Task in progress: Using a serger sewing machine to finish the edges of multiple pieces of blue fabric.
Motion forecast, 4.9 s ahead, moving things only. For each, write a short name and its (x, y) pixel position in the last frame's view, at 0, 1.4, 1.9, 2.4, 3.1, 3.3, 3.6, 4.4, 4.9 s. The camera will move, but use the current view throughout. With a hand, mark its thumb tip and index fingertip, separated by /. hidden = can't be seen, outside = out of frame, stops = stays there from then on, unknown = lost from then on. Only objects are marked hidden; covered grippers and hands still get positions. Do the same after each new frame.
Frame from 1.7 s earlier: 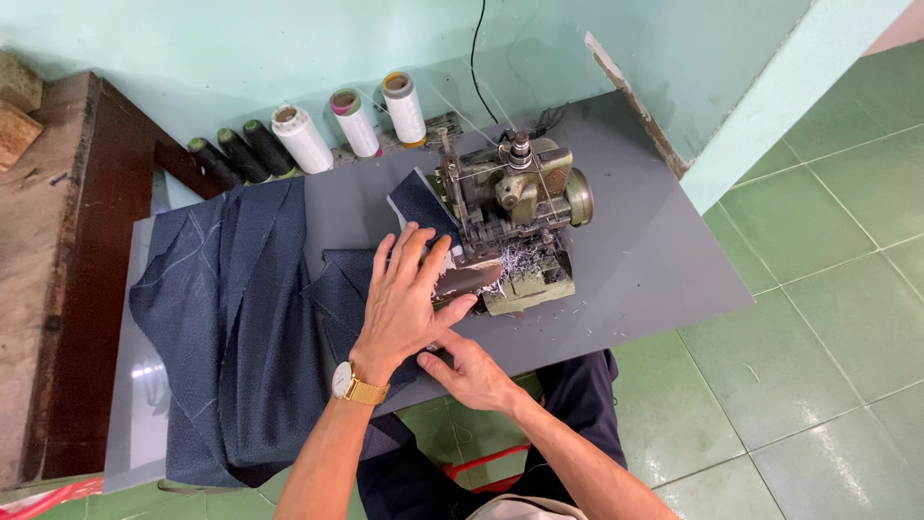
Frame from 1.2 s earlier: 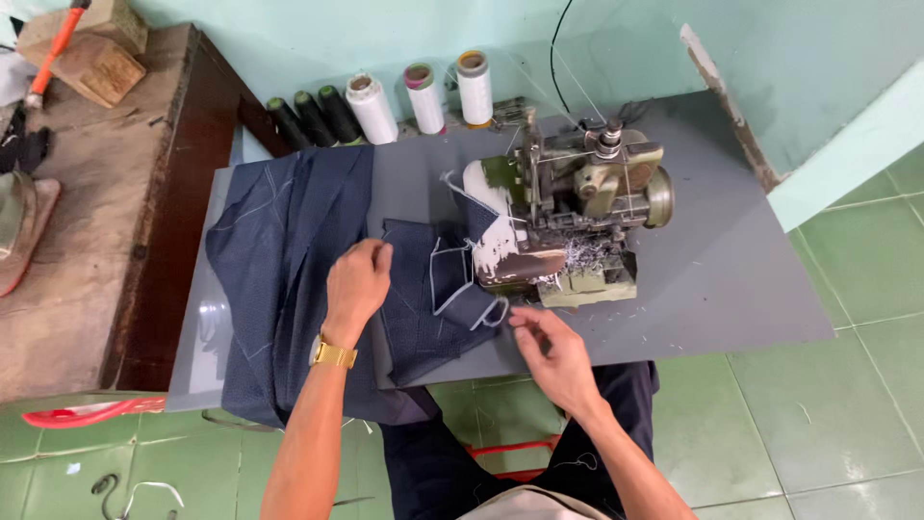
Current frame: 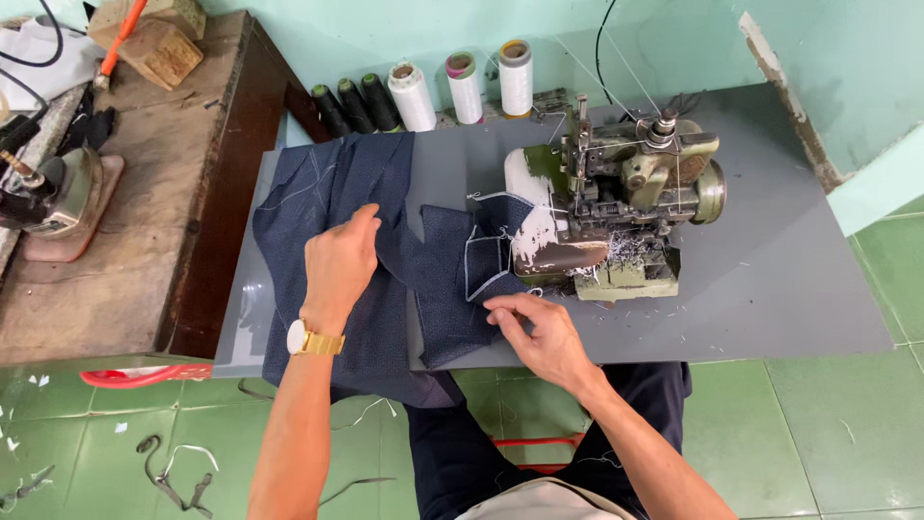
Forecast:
narrow blue fabric strip: (397, 256) (562, 284) stops
left hand: (374, 220)/(376, 210) (535, 276)/(553, 249) (585, 338)/(571, 270) (581, 334)/(569, 268) stops
right hand: (501, 313)/(484, 308) (576, 280)/(546, 260) (567, 293)/(553, 275) (574, 293)/(559, 284) (573, 297)/(556, 288) stops

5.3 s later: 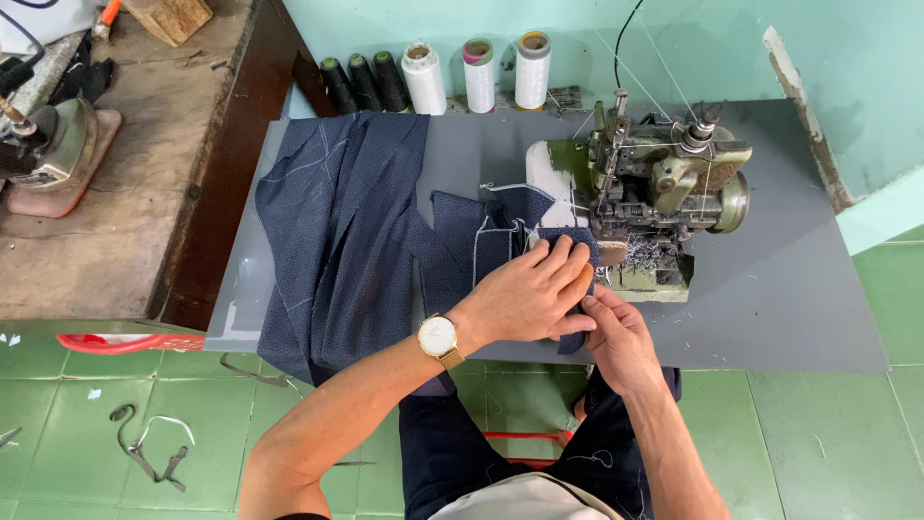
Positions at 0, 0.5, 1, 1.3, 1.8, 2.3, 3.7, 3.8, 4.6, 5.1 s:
narrow blue fabric strip: (577, 273) (576, 275) (580, 279) (582, 274) (593, 269) (588, 248) (589, 211) (589, 206) (571, 195) (559, 192)
left hand: (599, 326)/(591, 264) (601, 320)/(588, 264) (607, 316)/(595, 258) (610, 307)/(595, 253) (617, 306)/(601, 250) (609, 313)/(599, 257) (612, 315)/(601, 251) (617, 324)/(608, 257) (608, 305)/(594, 245) (427, 241)/(419, 221)
right hand: (589, 298)/(571, 287) (573, 305)/(560, 296) (569, 309)/(554, 301) (576, 306)/(562, 303) (580, 301)/(563, 295) (580, 305)/(563, 306) (591, 268)/(573, 291) (591, 266)/(570, 285) (573, 300)/(553, 300) (571, 302)/(552, 301)

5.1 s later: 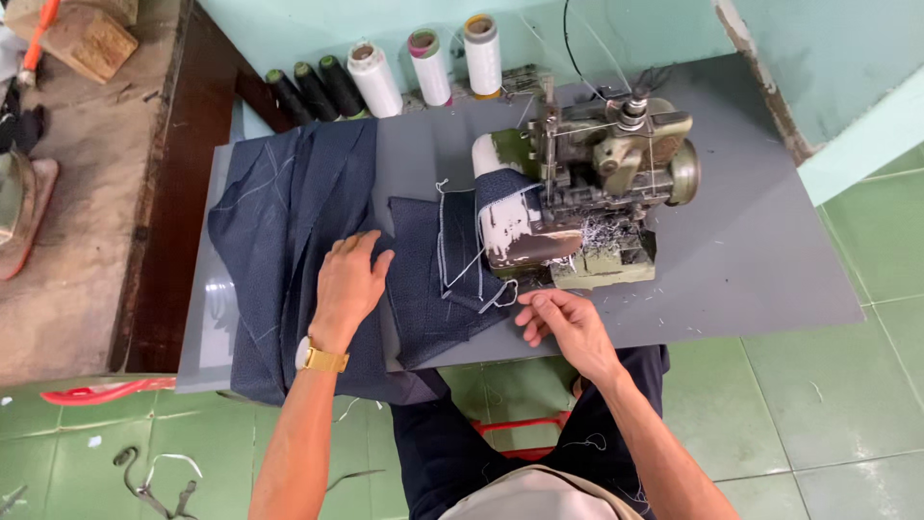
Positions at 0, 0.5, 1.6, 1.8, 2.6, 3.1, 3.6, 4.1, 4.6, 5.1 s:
narrow blue fabric strip: (372, 282) (366, 261) (502, 320) (539, 332) (576, 284) (589, 275) (591, 267) (581, 264) (579, 270) (547, 268)
left hand: (388, 254)/(378, 234) (376, 239)/(350, 226) (470, 287)/(478, 281) (523, 368)/(524, 362) (573, 312)/(556, 253) (582, 306)/(558, 243) (577, 319)/(557, 258) (576, 321)/(556, 260) (474, 260)/(475, 224) (474, 269)/(478, 244)
right hand: (538, 299)/(520, 299) (536, 303)/(518, 303) (524, 287)/(477, 321) (514, 307)/(526, 337) (546, 270)/(532, 281) (544, 272)/(533, 279) (536, 281)/(531, 294) (533, 288)/(533, 306) (535, 292)/(525, 303) (554, 303)/(521, 293)

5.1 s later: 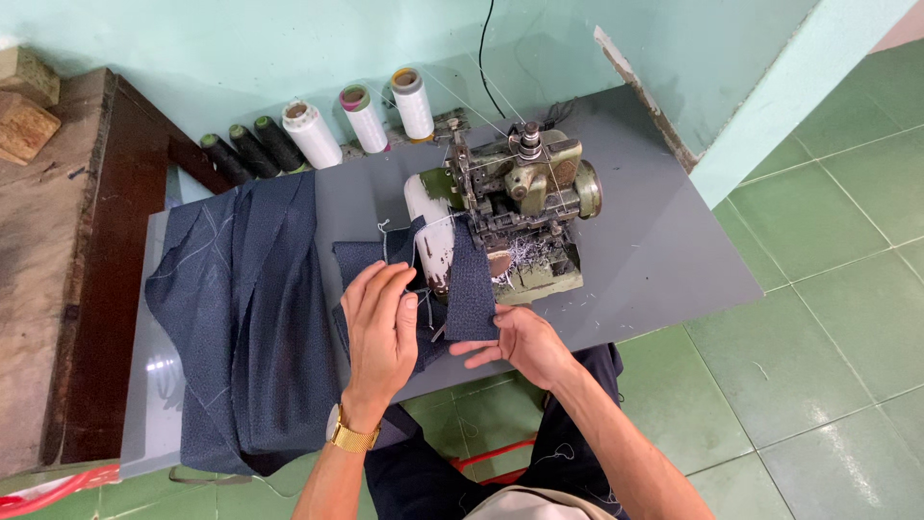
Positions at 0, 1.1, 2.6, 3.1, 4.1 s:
narrow blue fabric strip: (404, 244) (361, 264) (392, 277) (392, 277) hidden
narrow blue fabric strip: (471, 285) (473, 282) (476, 275) (468, 260) (442, 215)
left hand: (410, 296)/(412, 273) (361, 268)/(358, 265) (482, 326)/(487, 294) (488, 327)/(481, 287) (479, 288)/(466, 246)
right hand: (497, 319)/(465, 314) (485, 311)/(481, 327) (479, 327)/(469, 337) (477, 301)/(468, 320) (480, 317)/(462, 324)

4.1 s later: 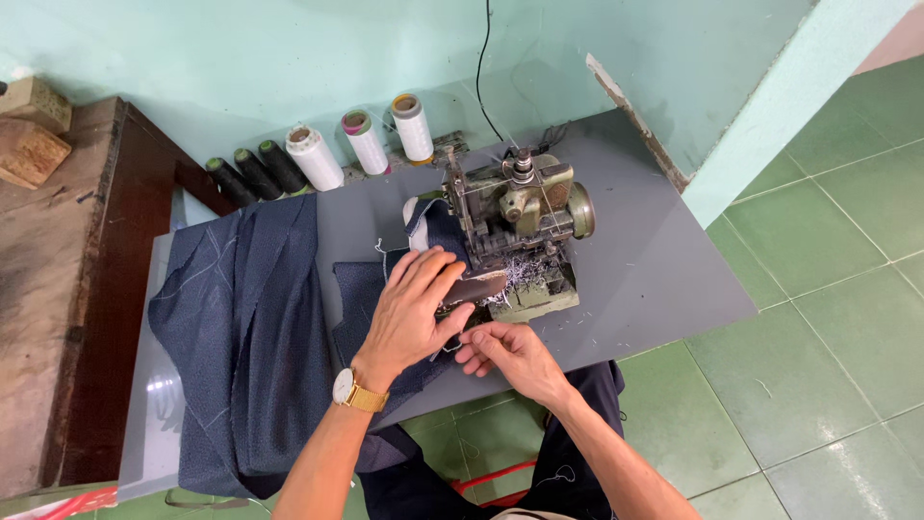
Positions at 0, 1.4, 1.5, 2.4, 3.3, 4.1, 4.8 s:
narrow blue fabric strip: (439, 235) (428, 283) (432, 285) (383, 316) (467, 318) (472, 306) (459, 278)
left hand: (475, 306)/(463, 265) (418, 285)/(417, 285) (416, 288)/(420, 257) (348, 276)/(356, 263) (483, 334)/(476, 298) (499, 320)/(478, 281) (499, 337)/(483, 296)
right hand: (477, 334)/(460, 342) (435, 285)/(441, 283) (436, 287)/(441, 285) (391, 329)/(376, 301) (471, 341)/(463, 358) (475, 335)/(473, 359) (480, 340)/(470, 348)

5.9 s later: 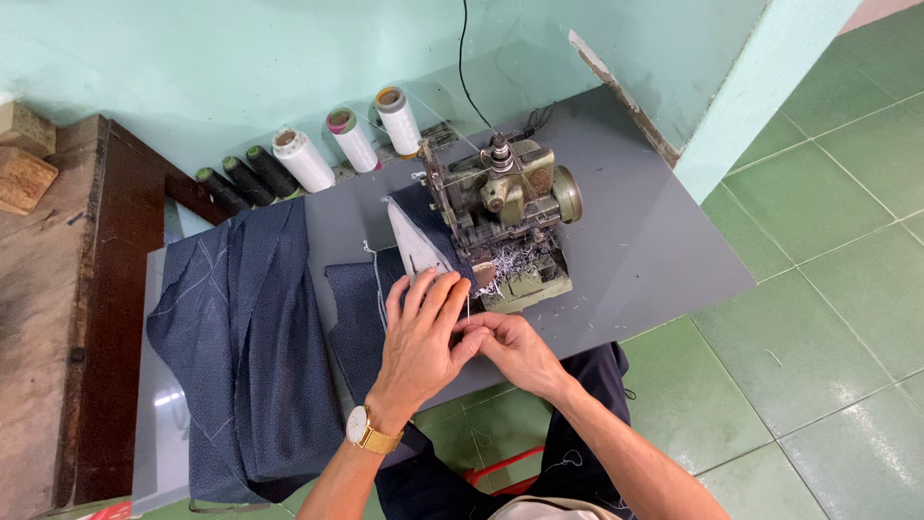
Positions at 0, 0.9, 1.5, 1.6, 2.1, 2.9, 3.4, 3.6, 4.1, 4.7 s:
narrow blue fabric strip: hidden (412, 310) (321, 246) (385, 284) stops
narrow blue fabric strip: (429, 224) (415, 209) stops
rectangular blue fabric piece: hidden hidden hidden (371, 384) (371, 384) (367, 373) (365, 370) (355, 365) (416, 359) (465, 324)
left hand: (492, 327)/(467, 281) (402, 339)/(417, 334) (300, 243)/(299, 234) (328, 259)/(298, 225) (347, 314)/(334, 320) (392, 358)/(380, 358) (387, 363)/(381, 371) (337, 351)/(335, 361) (408, 338)/(407, 324) (413, 327)/(424, 306)
right hand: (466, 329)/(449, 326) (424, 363)/(402, 342) (462, 356)/(446, 354) (462, 357)/(445, 355) (460, 360)/(446, 358) (460, 361)/(447, 358) (459, 362)/(447, 361) (463, 359)/(449, 358) (435, 374)/(427, 306) (452, 313)/(449, 329)

